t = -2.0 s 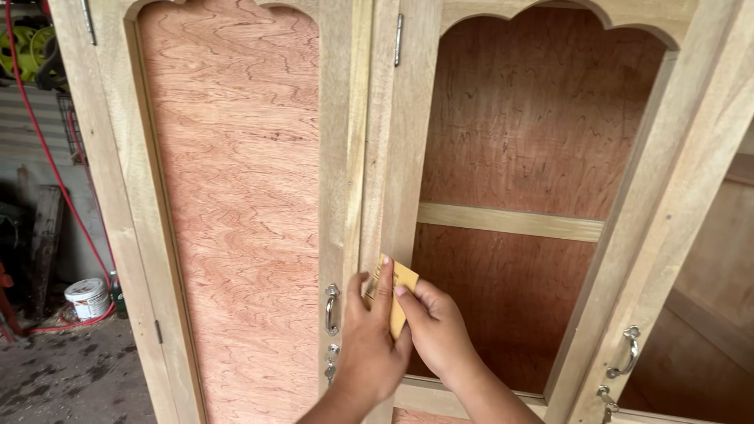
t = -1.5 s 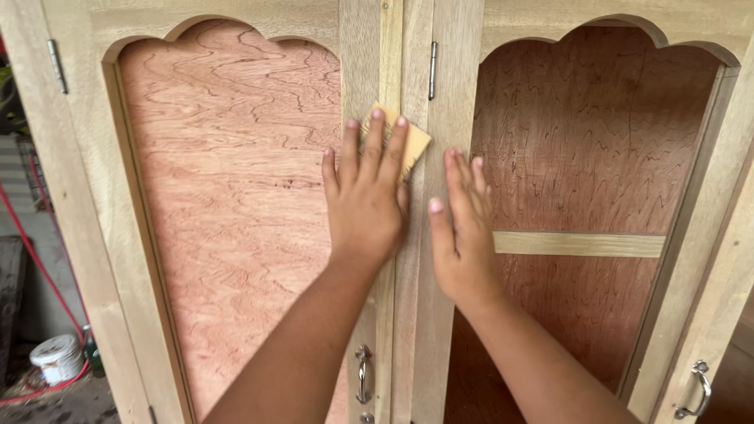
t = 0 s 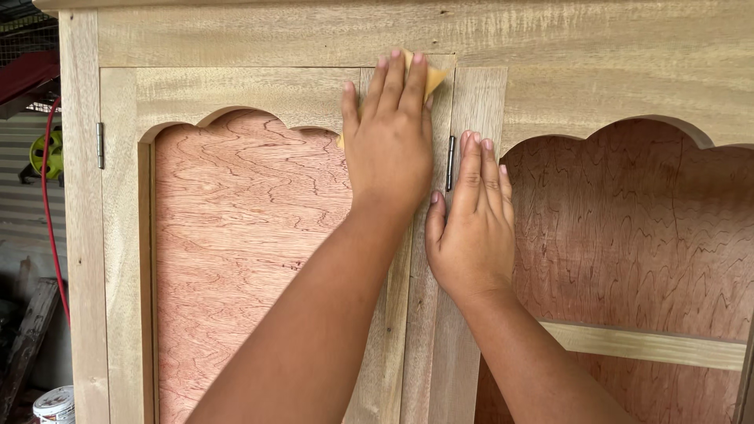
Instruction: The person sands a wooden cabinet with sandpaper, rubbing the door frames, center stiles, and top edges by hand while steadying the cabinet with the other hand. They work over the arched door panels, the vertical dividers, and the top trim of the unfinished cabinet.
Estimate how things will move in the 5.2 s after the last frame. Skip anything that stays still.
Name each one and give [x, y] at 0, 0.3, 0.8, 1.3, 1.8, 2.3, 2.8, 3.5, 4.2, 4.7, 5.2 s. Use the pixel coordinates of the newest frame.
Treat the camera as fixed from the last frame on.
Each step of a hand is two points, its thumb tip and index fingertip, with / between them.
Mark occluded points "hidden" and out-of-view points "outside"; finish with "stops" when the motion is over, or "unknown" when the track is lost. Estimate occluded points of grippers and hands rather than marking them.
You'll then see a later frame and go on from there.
folded yellow sandpaper: [395, 97] [395, 101] [403, 92] [398, 129] [398, 121] [402, 86] [396, 129] [396, 111] [390, 134] [390, 124] [387, 85]
left hand: [421, 110]/[414, 66] [424, 103]/[420, 64] [421, 106]/[427, 61] [422, 118]/[435, 72] [424, 122]/[430, 78] [422, 96]/[427, 49] [422, 118]/[426, 69] [418, 99]/[420, 55] [416, 119]/[412, 75] [412, 111]/[419, 70] [411, 104]/[415, 57]

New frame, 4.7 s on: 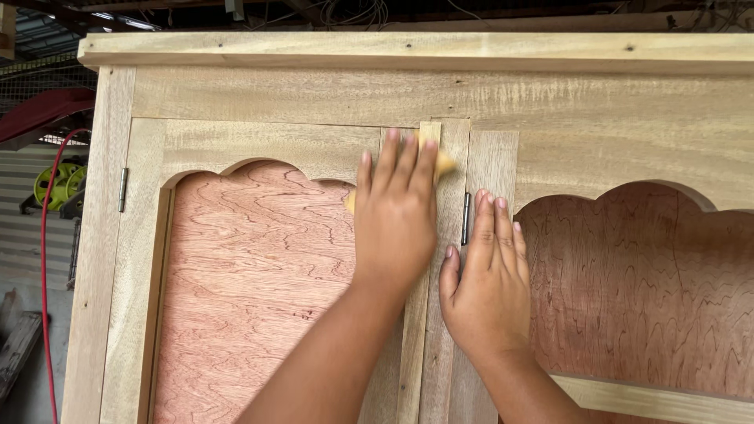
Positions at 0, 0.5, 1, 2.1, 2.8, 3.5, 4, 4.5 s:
folded yellow sandpaper: [403, 177] [401, 140] [400, 166] [410, 189] [413, 172] [408, 181] [409, 184] [404, 256]
left hand: [424, 166]/[432, 129] [424, 158]/[428, 117] [418, 162]/[424, 121] [433, 191]/[438, 144] [423, 184]/[436, 143] [431, 196]/[445, 142] [430, 192]/[445, 144] [416, 276]/[432, 229]
right hand: [456, 248]/[489, 195] [455, 249]/[489, 195] [453, 249]/[489, 197] [453, 252]/[488, 198] [452, 251]/[487, 197] [451, 251]/[487, 198] [452, 251]/[488, 196] [476, 255]/[497, 196]

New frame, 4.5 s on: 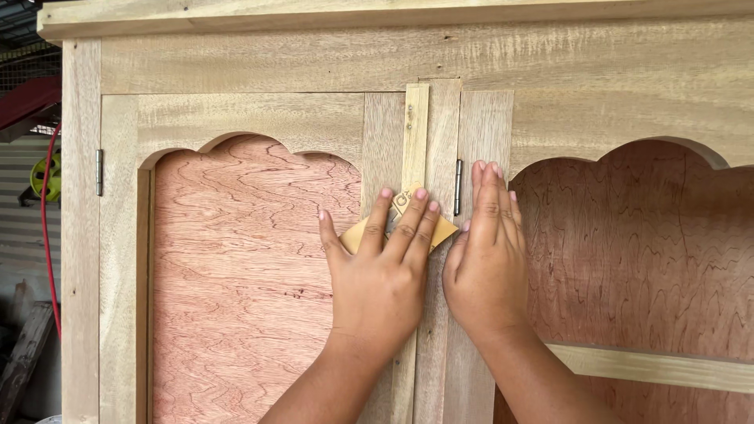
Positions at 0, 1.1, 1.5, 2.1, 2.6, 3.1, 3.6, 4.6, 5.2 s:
folded yellow sandpaper: [398, 230] [401, 117] [396, 214] [395, 217] [389, 226] [392, 201] [395, 186] [387, 247] [398, 228]
left hand: [412, 249]/[427, 201] [411, 141]/[428, 97] [412, 220]/[431, 182] [420, 225]/[426, 178] [411, 241]/[406, 196] [417, 198]/[419, 147] [412, 199]/[418, 155] [406, 261]/[419, 214] [411, 251]/[420, 198]

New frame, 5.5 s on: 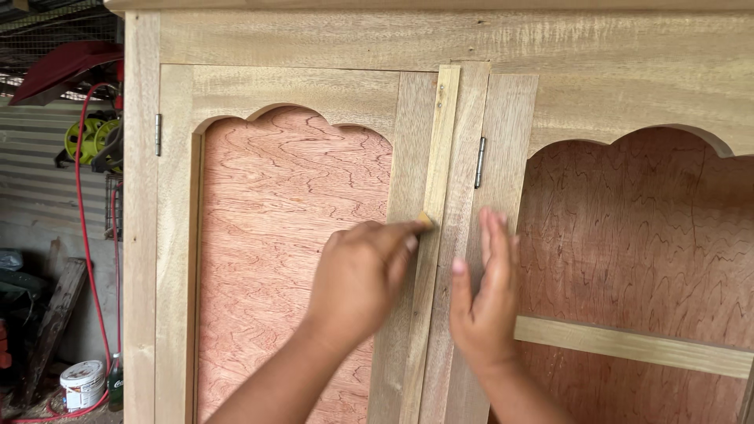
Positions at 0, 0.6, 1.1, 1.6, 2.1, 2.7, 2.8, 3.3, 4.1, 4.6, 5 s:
folded yellow sandpaper: [422, 220] [468, 275] [463, 266] [475, 274] [487, 205] [487, 166] [481, 205] [475, 210] [454, 330] [478, 184] [485, 168]
left hand: [404, 243]/[406, 225] [405, 234]/[416, 258] [409, 191]/[398, 150] [422, 205]/[414, 158] [420, 202]/[412, 156] stops
right hand: [456, 253]/[492, 209] [469, 292]/[498, 245] [450, 308]/[448, 239] [449, 296]/[468, 241] [480, 243]/[465, 179] [472, 214]/[467, 147] [471, 233]/[460, 168] [460, 233]/[451, 169] [445, 347]/[437, 292] [466, 218]/[452, 158] [467, 214]/[459, 148]

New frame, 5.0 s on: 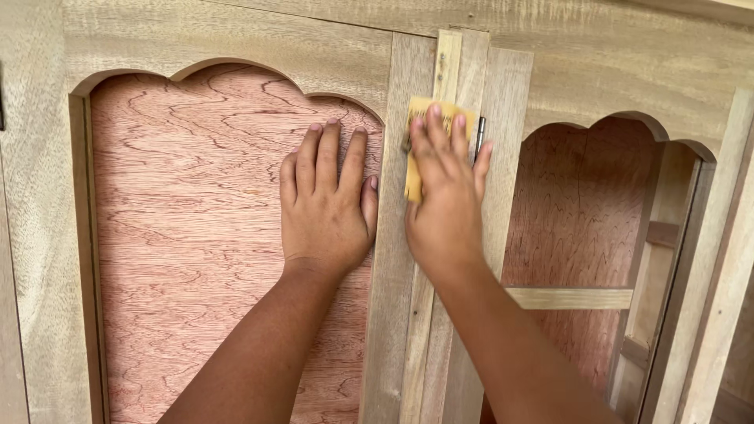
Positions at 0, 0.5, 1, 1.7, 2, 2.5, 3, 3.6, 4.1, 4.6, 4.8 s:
folded yellow sandpaper: [439, 147] [428, 265] [440, 140] [441, 120] [451, 52] [454, 51] [452, 32] [449, 53] [446, 33] [452, 29] [454, 42]
right hand: [420, 196]/[414, 126] [413, 290]/[404, 231] [417, 179]/[416, 102] [428, 157]/[420, 73] [442, 98]/[432, 29] [447, 89]/[438, 27] [444, 85]/[436, 21] [452, 97]/[431, 33] [442, 87]/[428, 26] [449, 78]/[434, 18] [446, 84]/[433, 29]

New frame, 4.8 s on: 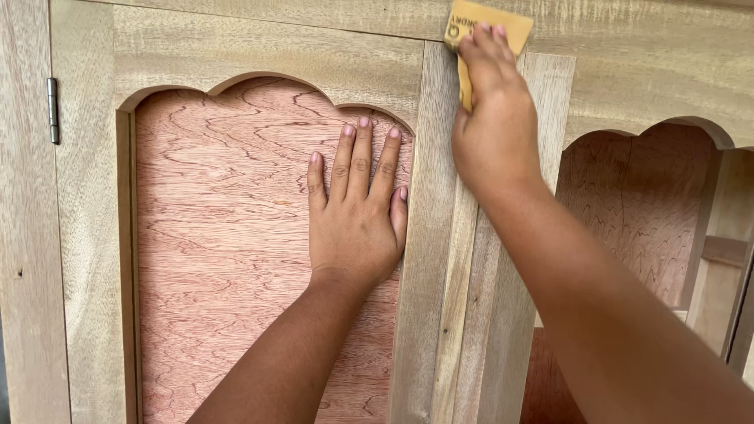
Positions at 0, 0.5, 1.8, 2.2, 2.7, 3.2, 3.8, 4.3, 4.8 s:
folded yellow sandpaper: [485, 49] [487, 39] [444, 317] [449, 237] [419, 327] [431, 333] [435, 279] [414, 187] [415, 239]
left hand: [399, 193]/[392, 132] [398, 193]/[391, 133] [395, 190]/[388, 130] [398, 196]/[394, 138] [404, 319]/[419, 325] [412, 364]/[400, 270] [442, 303]/[418, 244] [427, 214]/[422, 158] [429, 254]/[432, 202]
right hand: [477, 92]/[464, 37] [482, 83]/[467, 27] [434, 346]/[429, 284] [441, 266]/[433, 204] [418, 370]/[411, 313] [427, 331]/[422, 340] [478, 293]/[486, 251] [464, 297]/[472, 252] [467, 300]/[474, 254]

